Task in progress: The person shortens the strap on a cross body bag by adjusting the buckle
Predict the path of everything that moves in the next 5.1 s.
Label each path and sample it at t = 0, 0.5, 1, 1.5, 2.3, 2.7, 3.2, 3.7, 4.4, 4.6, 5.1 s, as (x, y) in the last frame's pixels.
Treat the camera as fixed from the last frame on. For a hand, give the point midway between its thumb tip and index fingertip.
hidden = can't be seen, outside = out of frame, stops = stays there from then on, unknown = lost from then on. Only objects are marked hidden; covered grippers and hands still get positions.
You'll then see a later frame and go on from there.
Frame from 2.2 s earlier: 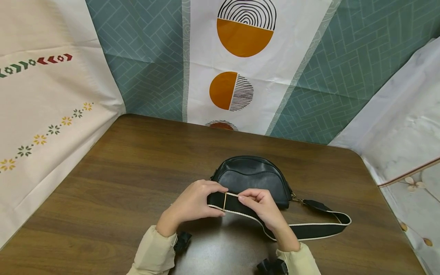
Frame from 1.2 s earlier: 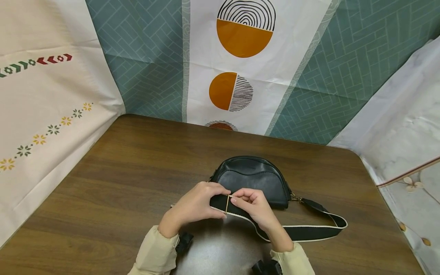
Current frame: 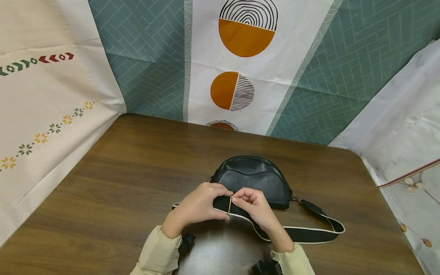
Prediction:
right hand: (231, 202) (239, 203) (237, 203) (232, 201) (239, 203) (235, 202) (235, 202) (243, 205) (238, 203) (235, 202) (232, 202)

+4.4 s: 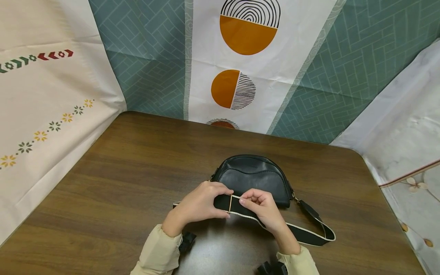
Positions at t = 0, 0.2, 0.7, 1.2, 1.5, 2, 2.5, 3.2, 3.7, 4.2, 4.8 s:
black bag strap with cream edging and gold buckle: (234, 205) (233, 205) (231, 202) (236, 200) (235, 199) (236, 198) (237, 196) (237, 194) stops
left hand: (230, 206) (231, 206) (232, 206) (235, 199) (234, 199) (224, 200) (212, 197) (202, 203) (200, 204) (199, 198) (186, 191)
right hand: (239, 203) (236, 201) (232, 202) (227, 202) (229, 201) (232, 202) (233, 201) (235, 199) (237, 198) (239, 203) (243, 203)

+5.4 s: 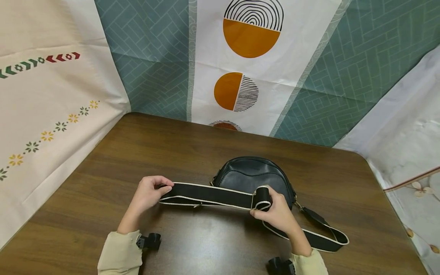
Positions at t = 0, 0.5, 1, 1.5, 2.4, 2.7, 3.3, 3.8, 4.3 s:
left hand: (170, 187) (176, 189) (189, 189) (209, 195) (235, 198) (236, 200) (235, 204) (228, 203) (211, 200)

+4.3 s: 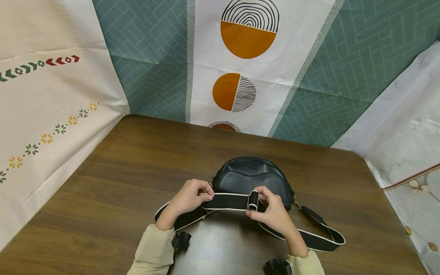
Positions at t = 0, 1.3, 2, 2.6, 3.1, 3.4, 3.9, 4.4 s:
black bag strap with cream edging and gold buckle: (250, 202) (243, 201) stops
left hand: (210, 199) (237, 198) (247, 207) (245, 204) (249, 207) stops
right hand: (247, 205) (244, 200) (248, 199) (254, 203) (248, 203) (249, 202) (256, 206) (247, 203)

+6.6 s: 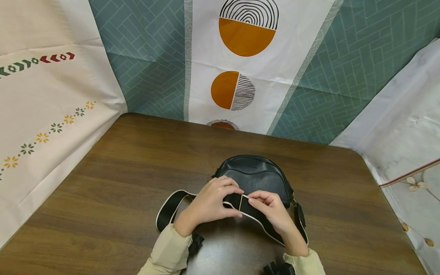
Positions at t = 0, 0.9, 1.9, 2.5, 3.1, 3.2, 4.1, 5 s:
black bag strap with cream edging and gold buckle: (240, 202) (240, 205) (241, 205) (242, 204) (242, 202) (243, 202) (244, 207) (249, 206)
left hand: (241, 206) (244, 208) (242, 208) (243, 208) (241, 205) (243, 206) (248, 211) (253, 210)
right hand: (246, 201) (245, 203) (250, 205) (251, 200) (258, 205) (257, 204) (248, 205) (253, 203)

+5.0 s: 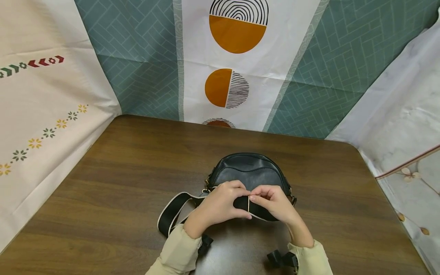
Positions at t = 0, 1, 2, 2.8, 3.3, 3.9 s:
black bag strap with cream edging and gold buckle: (245, 203) (243, 194) (240, 190) stops
left hand: (250, 207) (251, 193) (226, 188) (218, 202) (217, 201) (219, 197)
right hand: (249, 200) (237, 199) (246, 199) (246, 198) (247, 197) (250, 197)

